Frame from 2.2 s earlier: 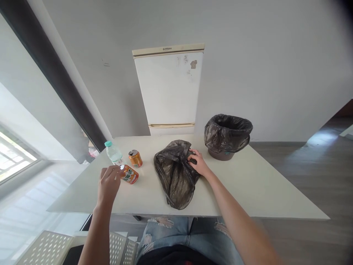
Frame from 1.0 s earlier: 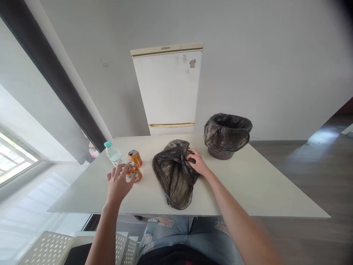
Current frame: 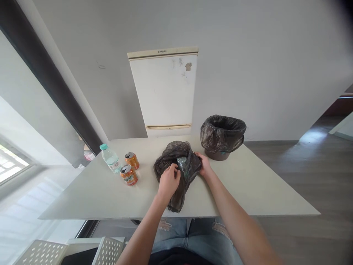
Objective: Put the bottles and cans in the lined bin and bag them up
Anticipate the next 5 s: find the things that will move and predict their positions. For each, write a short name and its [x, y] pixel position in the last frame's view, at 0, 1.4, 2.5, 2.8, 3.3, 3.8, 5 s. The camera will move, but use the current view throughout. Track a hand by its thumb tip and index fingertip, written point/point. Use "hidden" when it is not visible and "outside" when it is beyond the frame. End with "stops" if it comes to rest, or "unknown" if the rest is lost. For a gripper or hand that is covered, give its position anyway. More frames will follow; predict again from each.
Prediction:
clear plastic bottle with teal cap: [183, 164] [75, 181] [100, 172] stops
loose black plastic bag: [178, 174] [178, 175] [178, 175] [177, 176] [178, 176] [173, 184] [180, 181]
left hand: [179, 170]/[180, 168] [66, 176]/[46, 166] [114, 174]/[97, 173] [118, 178]/[99, 179] [100, 178]/[82, 174] [161, 185]/[164, 176] [154, 178]/[156, 175]
right hand: [195, 154]/[196, 155] [196, 155]/[195, 156] [195, 156]/[196, 157] [195, 155]/[196, 157] [195, 154]/[196, 155] [191, 158]/[192, 156] [200, 162]/[205, 161]

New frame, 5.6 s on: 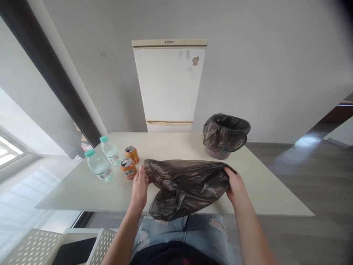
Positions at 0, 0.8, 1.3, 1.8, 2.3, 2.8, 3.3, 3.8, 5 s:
loose black plastic bag: [186, 187] [188, 190] [207, 196] [206, 208] [192, 198] [194, 189] [185, 182] stops
right hand: [221, 166]/[220, 165] [224, 169]/[224, 167] [259, 171]/[257, 166] [255, 169]/[254, 166] [233, 163]/[231, 162] [230, 171]/[232, 169] [230, 180]/[230, 168] [199, 184]/[196, 171] [193, 161]/[193, 155]

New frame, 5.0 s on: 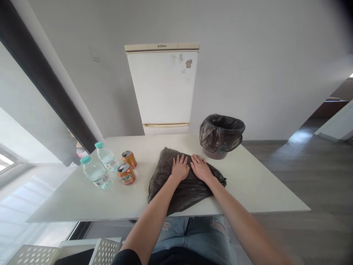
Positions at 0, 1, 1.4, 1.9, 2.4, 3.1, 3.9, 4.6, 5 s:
loose black plastic bag: [185, 184] [178, 181] [178, 181] [184, 187] [187, 191] [183, 179] [186, 177] stops
left hand: [187, 166]/[187, 157] [163, 162]/[162, 155] [163, 160]/[160, 153] [157, 235]/[165, 200] [139, 224]/[160, 212] [156, 166]/[155, 168] [178, 176]/[178, 165] [178, 183]/[176, 169] [170, 182]/[168, 169]
right hand: [192, 163]/[191, 157] [192, 164]/[191, 157] [194, 176]/[191, 174] [210, 209]/[205, 198] [216, 215]/[210, 203] [209, 174]/[209, 179] [192, 176]/[188, 169] [201, 175]/[200, 166] [210, 172]/[210, 164]

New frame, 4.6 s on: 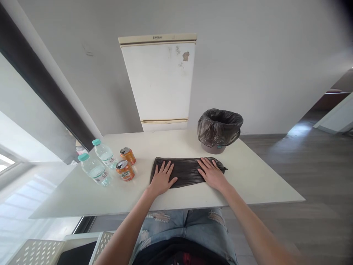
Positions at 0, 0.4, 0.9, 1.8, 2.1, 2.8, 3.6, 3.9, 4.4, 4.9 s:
loose black plastic bag: [186, 171] [186, 171] [185, 172] [188, 170] [186, 170] [167, 172] stops
left hand: [176, 178]/[175, 164] [169, 177]/[167, 164] [164, 169]/[161, 159] [162, 169]/[161, 159] [162, 169]/[161, 159] [150, 160]/[154, 155] [150, 171]/[157, 159] [150, 170]/[156, 159] [166, 172]/[167, 161] [166, 173]/[165, 162]
right hand: [199, 169]/[198, 160] [209, 166]/[208, 158] [209, 166]/[208, 159] [218, 158]/[211, 155] [211, 158]/[213, 153] [155, 177]/[160, 163] [169, 173]/[170, 162] [175, 169]/[174, 159] [167, 169]/[166, 159] [167, 170]/[166, 161]

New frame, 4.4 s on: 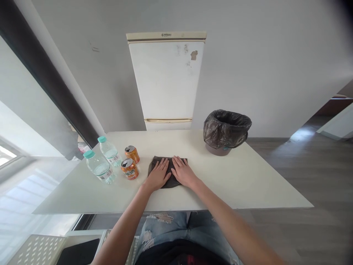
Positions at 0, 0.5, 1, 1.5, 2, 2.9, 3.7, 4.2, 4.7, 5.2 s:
loose black plastic bag: [169, 172] [169, 172] [169, 172] [169, 172] [170, 182] [174, 188] [175, 183] stops
left hand: [171, 172]/[171, 161] [170, 173]/[170, 162] [170, 173]/[170, 162] [161, 170]/[165, 169] [162, 212]/[167, 193] [162, 196]/[165, 194] [159, 180]/[161, 172] [172, 189]/[173, 175] [165, 189]/[168, 176] [165, 188]/[164, 173]
right hand: [172, 168]/[171, 159] [172, 170]/[171, 161] [172, 170]/[171, 161] [175, 169]/[172, 163] [187, 216]/[182, 189] [193, 196]/[186, 194] [189, 180]/[188, 170] [172, 190]/[170, 175] [178, 190]/[179, 174] [181, 189]/[183, 173]

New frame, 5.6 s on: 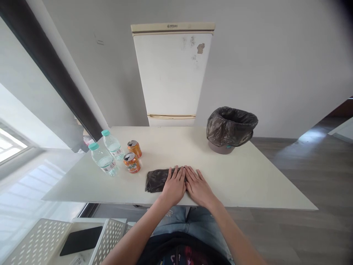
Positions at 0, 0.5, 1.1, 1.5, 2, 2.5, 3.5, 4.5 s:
loose black plastic bag: [168, 180] [172, 179] [173, 178] [175, 178] [185, 169] [176, 192] [175, 176] [172, 175]
left hand: [184, 183]/[187, 169] [176, 182]/[177, 169] [162, 178]/[162, 169] [174, 178]/[171, 169] [178, 170]/[181, 167] [161, 195]/[175, 191] [171, 175]/[171, 164] [170, 180]/[173, 168]
right hand: [187, 182]/[183, 170] [187, 182]/[183, 169] [186, 181]/[184, 168] [187, 179]/[187, 166] [189, 174]/[190, 165] [192, 197]/[182, 199] [181, 175]/[177, 166] [173, 177]/[172, 167]

